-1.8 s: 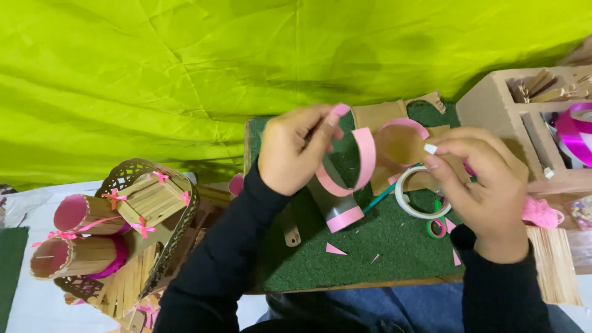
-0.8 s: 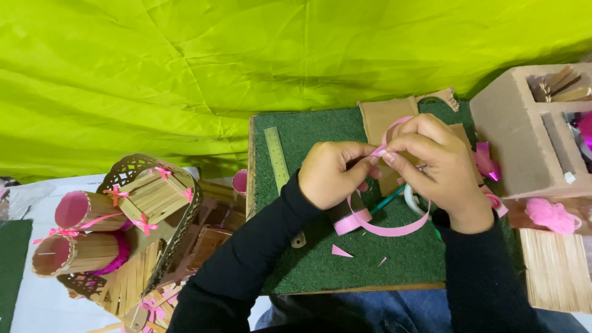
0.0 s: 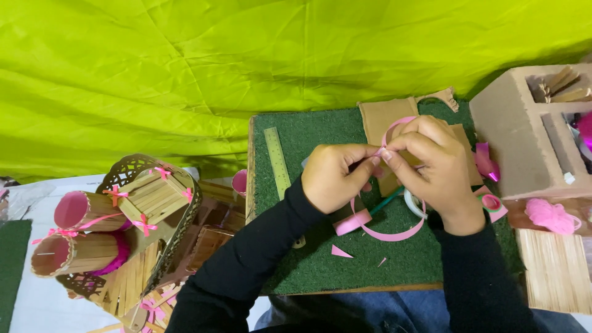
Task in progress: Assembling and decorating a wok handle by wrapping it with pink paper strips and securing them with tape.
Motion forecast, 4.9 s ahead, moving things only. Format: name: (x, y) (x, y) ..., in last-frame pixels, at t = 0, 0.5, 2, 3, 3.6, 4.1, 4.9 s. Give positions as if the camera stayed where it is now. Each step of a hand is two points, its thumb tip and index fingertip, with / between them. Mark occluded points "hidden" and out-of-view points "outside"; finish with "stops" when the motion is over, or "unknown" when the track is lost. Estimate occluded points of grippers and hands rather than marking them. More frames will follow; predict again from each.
pink paper strip: (381, 237) (385, 241) (396, 231) (382, 237) (384, 239) (386, 238) (391, 235)
left hand: (371, 164)/(385, 160) (377, 167)/(390, 164) (381, 159)/(387, 154) (376, 152)/(363, 169) (377, 154)/(363, 171) (382, 162)/(366, 177) (382, 157)/(370, 174)
right hand: (381, 146)/(384, 155) (381, 158)/(391, 145) (392, 145)/(413, 163) (380, 151)/(399, 166) (382, 155)/(402, 164) (380, 168)/(399, 163) (386, 158)/(389, 166)

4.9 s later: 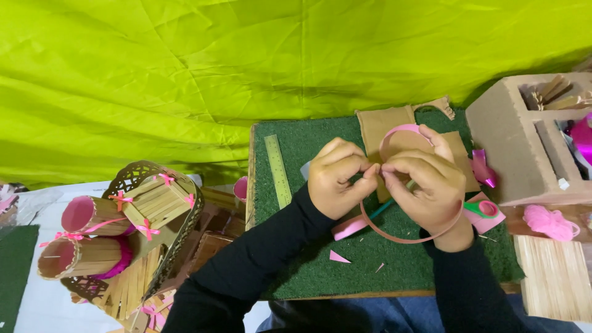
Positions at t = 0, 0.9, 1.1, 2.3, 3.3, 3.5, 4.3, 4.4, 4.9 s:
pink paper strip: (388, 237) (297, 176) (267, 157) (335, 131) (324, 133) (324, 134) (325, 141) stops
gray tube with pink band: (346, 223) (346, 223) (346, 223) (354, 164) (335, 171) stops
left hand: (378, 161)/(368, 178) (262, 109)/(280, 116) (216, 110)/(227, 109) (328, 134)/(331, 126) (347, 147)/(337, 119) (346, 152)/(336, 122) (340, 151)/(334, 118) (338, 151)/(334, 120) (334, 150)/(336, 123)
right hand: (383, 162)/(386, 170) (391, 152)/(389, 152) (344, 185)/(352, 157) (352, 177)/(365, 140) (355, 165)/(353, 154) (357, 168)/(355, 157) (375, 160)/(381, 148) (398, 156)/(401, 145) (577, 98)/(590, 92)

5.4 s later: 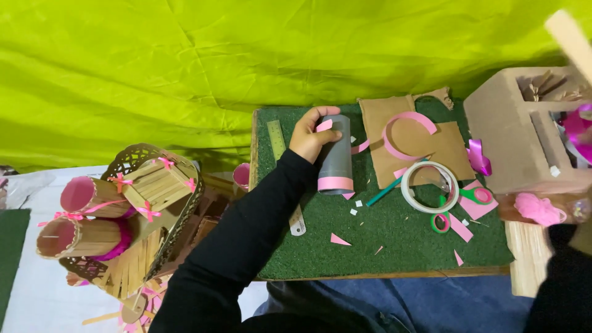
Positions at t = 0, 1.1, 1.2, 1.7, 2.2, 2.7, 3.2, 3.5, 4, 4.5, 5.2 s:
pink paper strip: (324, 126) (325, 129) (325, 129) (327, 128) (327, 128) (328, 128) (329, 127) (330, 128) (328, 127) (328, 126) (357, 141)
wooden craft stick: (572, 42) (343, 154) (342, 154) (341, 154) (343, 154) (342, 155) (341, 156) (341, 156) (342, 156) (357, 155) (409, 138)
left hand: (342, 138)/(338, 111) (348, 137)/(339, 115) (348, 137)/(338, 115) (349, 137)/(339, 114) (349, 136)/(338, 113) (350, 136)/(339, 113) (350, 135)/(339, 112) (349, 136)/(338, 113) (348, 135)/(337, 112) (345, 136)/(335, 113) (334, 133)/(323, 107)
right hand: (565, 135)/(568, 121) (352, 181)/(354, 173) (351, 181)/(353, 173) (351, 182)/(353, 172) (350, 185)/(353, 174) (351, 181)/(353, 172) (345, 182)/(352, 172) (345, 183)/(352, 172) (347, 184)/(351, 173) (359, 186)/(368, 168) (375, 173)/(378, 161)

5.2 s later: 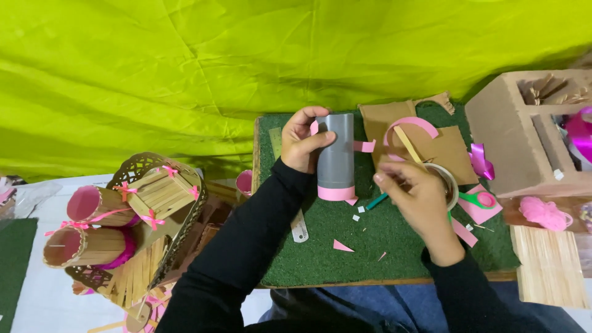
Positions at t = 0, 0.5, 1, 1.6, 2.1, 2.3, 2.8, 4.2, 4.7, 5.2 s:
pink paper strip: (361, 146) (327, 158) (340, 161) (337, 150) (338, 156) (340, 160) (347, 171) (400, 163) (394, 162) (355, 166)
gray tube with pink band: (336, 157) (343, 153) (348, 151) (351, 162) (353, 164) (354, 165) (360, 160) (369, 157) stops
left hand: (337, 139)/(326, 113) (350, 156)/(341, 134) (359, 162)/(351, 122) (358, 162)/(353, 115) (360, 168)/(357, 121) (362, 171)/(361, 125) (367, 174)/(369, 136) (365, 166)/(367, 112) (365, 166)/(357, 123) (351, 151)/(352, 144)
right hand: (379, 178)/(382, 165) (339, 196)/(357, 173) (353, 178)/(363, 169) (370, 162)/(376, 143) (369, 164)/(376, 137) (373, 162)/(379, 140) (385, 155)/(389, 138) (388, 158)/(394, 148) (384, 160)/(393, 149) (387, 157)/(398, 145)

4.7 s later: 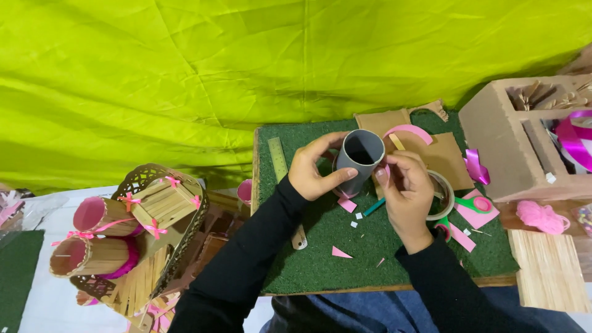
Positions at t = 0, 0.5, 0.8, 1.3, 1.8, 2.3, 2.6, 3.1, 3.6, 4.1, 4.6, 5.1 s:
pink paper strip: (387, 171) (349, 176) (356, 166) (354, 167) (353, 169) (351, 162) (351, 162) (354, 168) (354, 174) (347, 176) (320, 145) (324, 125)
gray tube with pink band: (358, 164) (360, 162) (359, 162) (356, 161) (355, 163) (352, 160) (353, 161) (354, 164) (356, 166) (351, 166) (335, 152) (335, 145)
left hand: (358, 175)/(349, 133) (344, 161)/(345, 153) (357, 167)/(348, 134) (356, 167)/(348, 124) (356, 170)/(345, 124) (352, 167)/(341, 120) (352, 165)/(341, 119) (351, 169)/(342, 122) (354, 176)/(354, 141) (351, 183)/(348, 140) (332, 147)/(314, 117) (313, 124)/(303, 118)
right hand: (376, 168)/(386, 158) (380, 166)/(390, 154) (378, 167)/(391, 149) (370, 169)/(383, 152) (367, 170)/(381, 153) (370, 168)/(373, 156) (374, 167)/(378, 153) (402, 159)/(400, 145) (386, 164)/(398, 154) (372, 179)/(397, 164) (351, 188)/(371, 148) (342, 187)/(365, 149)

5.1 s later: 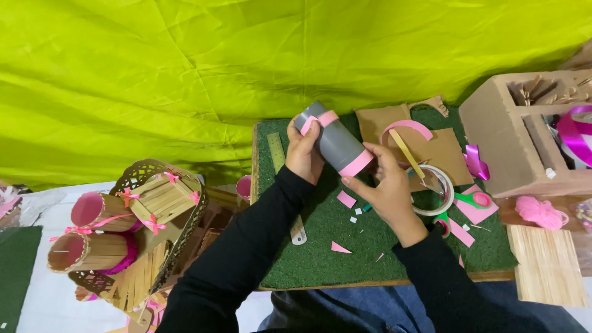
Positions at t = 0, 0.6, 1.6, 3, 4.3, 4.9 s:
pink paper strip: (323, 119) (315, 112) (349, 148) (355, 154) (358, 163) (359, 173)
gray tube with pink band: (334, 140) (332, 140) (345, 169) (353, 178) (357, 173) (361, 164)
left hand: (312, 119)/(302, 112) (305, 115)/(305, 116) (339, 139)/(343, 125) (347, 147)/(356, 135) (370, 180)/(361, 130) (376, 184)/(349, 128)
right hand: (341, 182)/(365, 144) (341, 179)/(374, 144) (386, 163)/(388, 140) (369, 169)/(378, 151) (395, 171)/(384, 152) (373, 171)/(385, 165)

